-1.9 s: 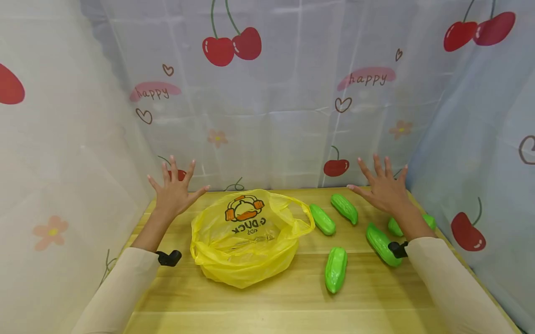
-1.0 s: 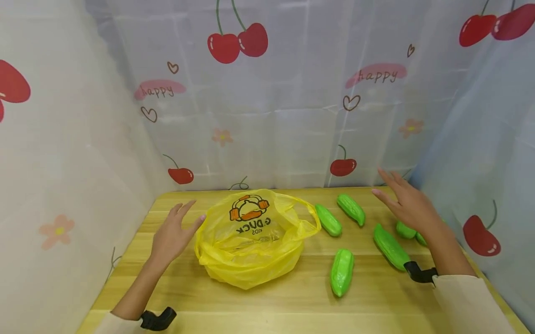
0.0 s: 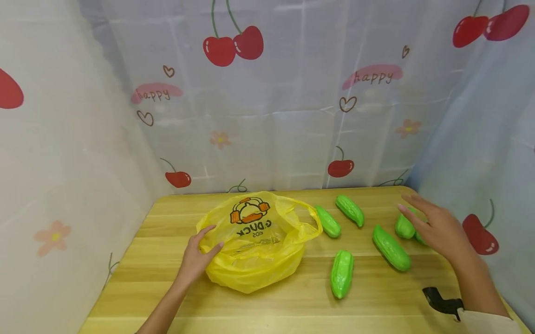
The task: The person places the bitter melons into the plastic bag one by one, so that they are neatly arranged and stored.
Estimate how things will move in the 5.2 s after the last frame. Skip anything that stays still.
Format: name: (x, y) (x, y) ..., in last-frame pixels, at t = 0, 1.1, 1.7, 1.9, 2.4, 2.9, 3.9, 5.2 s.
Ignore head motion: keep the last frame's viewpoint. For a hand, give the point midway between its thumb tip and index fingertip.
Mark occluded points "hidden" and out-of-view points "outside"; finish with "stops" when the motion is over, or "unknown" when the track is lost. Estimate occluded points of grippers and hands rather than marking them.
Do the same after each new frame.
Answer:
yellow plastic bag with duck print: (255, 242) (271, 236) (274, 236) stops
green bitter melon: (420, 237) (420, 237) (420, 237) (420, 237) (424, 220) (425, 223) (420, 217) (414, 197)
left hand: (221, 234) (231, 229) (235, 223) stops
right hand: (404, 202) (446, 213) (442, 219) (442, 219) (441, 220) (437, 221) (436, 222) (435, 206)

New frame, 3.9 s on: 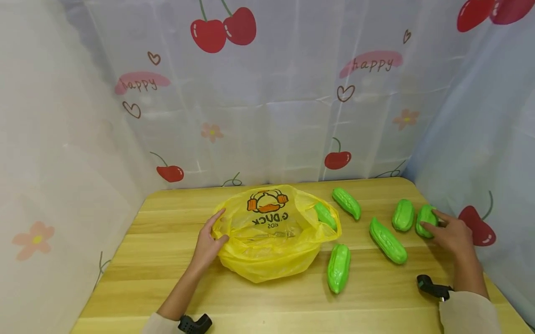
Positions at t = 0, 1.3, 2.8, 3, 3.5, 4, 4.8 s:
green bitter melon: (426, 221) (427, 202) (371, 191) (360, 191) (333, 195) (298, 211) (259, 222)
right hand: (434, 216) (433, 200) (378, 191) (368, 193) (340, 199) (304, 214) (262, 222)

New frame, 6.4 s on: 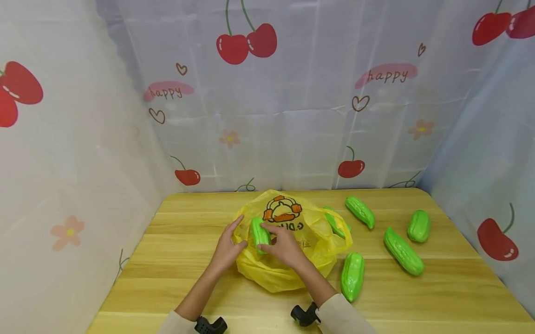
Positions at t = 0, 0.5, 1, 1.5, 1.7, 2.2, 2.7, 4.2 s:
right hand: (261, 235) (261, 237) (260, 243) (260, 240) (260, 235) (270, 218) (289, 216) (355, 200)

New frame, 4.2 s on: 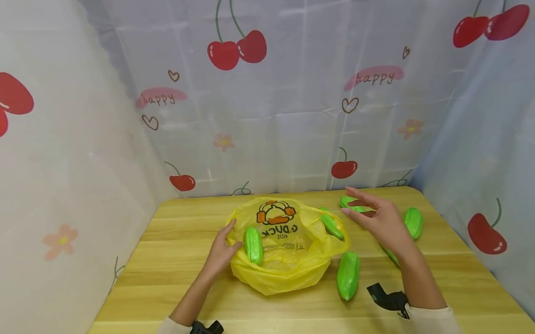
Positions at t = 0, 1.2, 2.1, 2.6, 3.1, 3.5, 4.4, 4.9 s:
right hand: (347, 199) (407, 194) (423, 203) (419, 213) (416, 217) stops

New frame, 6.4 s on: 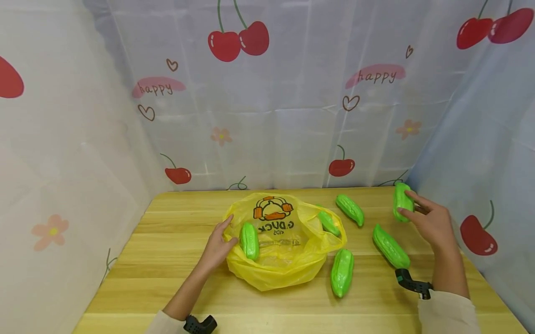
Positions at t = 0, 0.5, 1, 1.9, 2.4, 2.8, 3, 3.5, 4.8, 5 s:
green bitter melon: (403, 201) (398, 200) (391, 200) (377, 196) (374, 194) (371, 192) (368, 190) (354, 193) (319, 207) (316, 209)
right hand: (406, 198) (400, 197) (393, 195) (378, 194) (376, 192) (373, 191) (370, 192) (355, 196) (321, 212) (318, 213)

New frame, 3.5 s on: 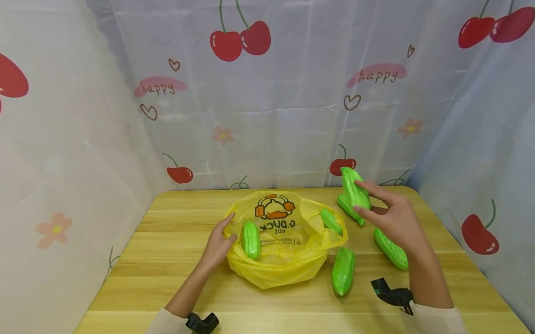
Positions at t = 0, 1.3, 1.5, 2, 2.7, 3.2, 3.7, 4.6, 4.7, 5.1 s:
green bitter melon: (355, 192) (321, 206) (318, 208) (309, 211) (296, 220) (286, 227) (279, 228) (273, 227) stops
right hand: (356, 195) (322, 211) (319, 212) (310, 216) (297, 225) (287, 232) (279, 232) (272, 230) stops

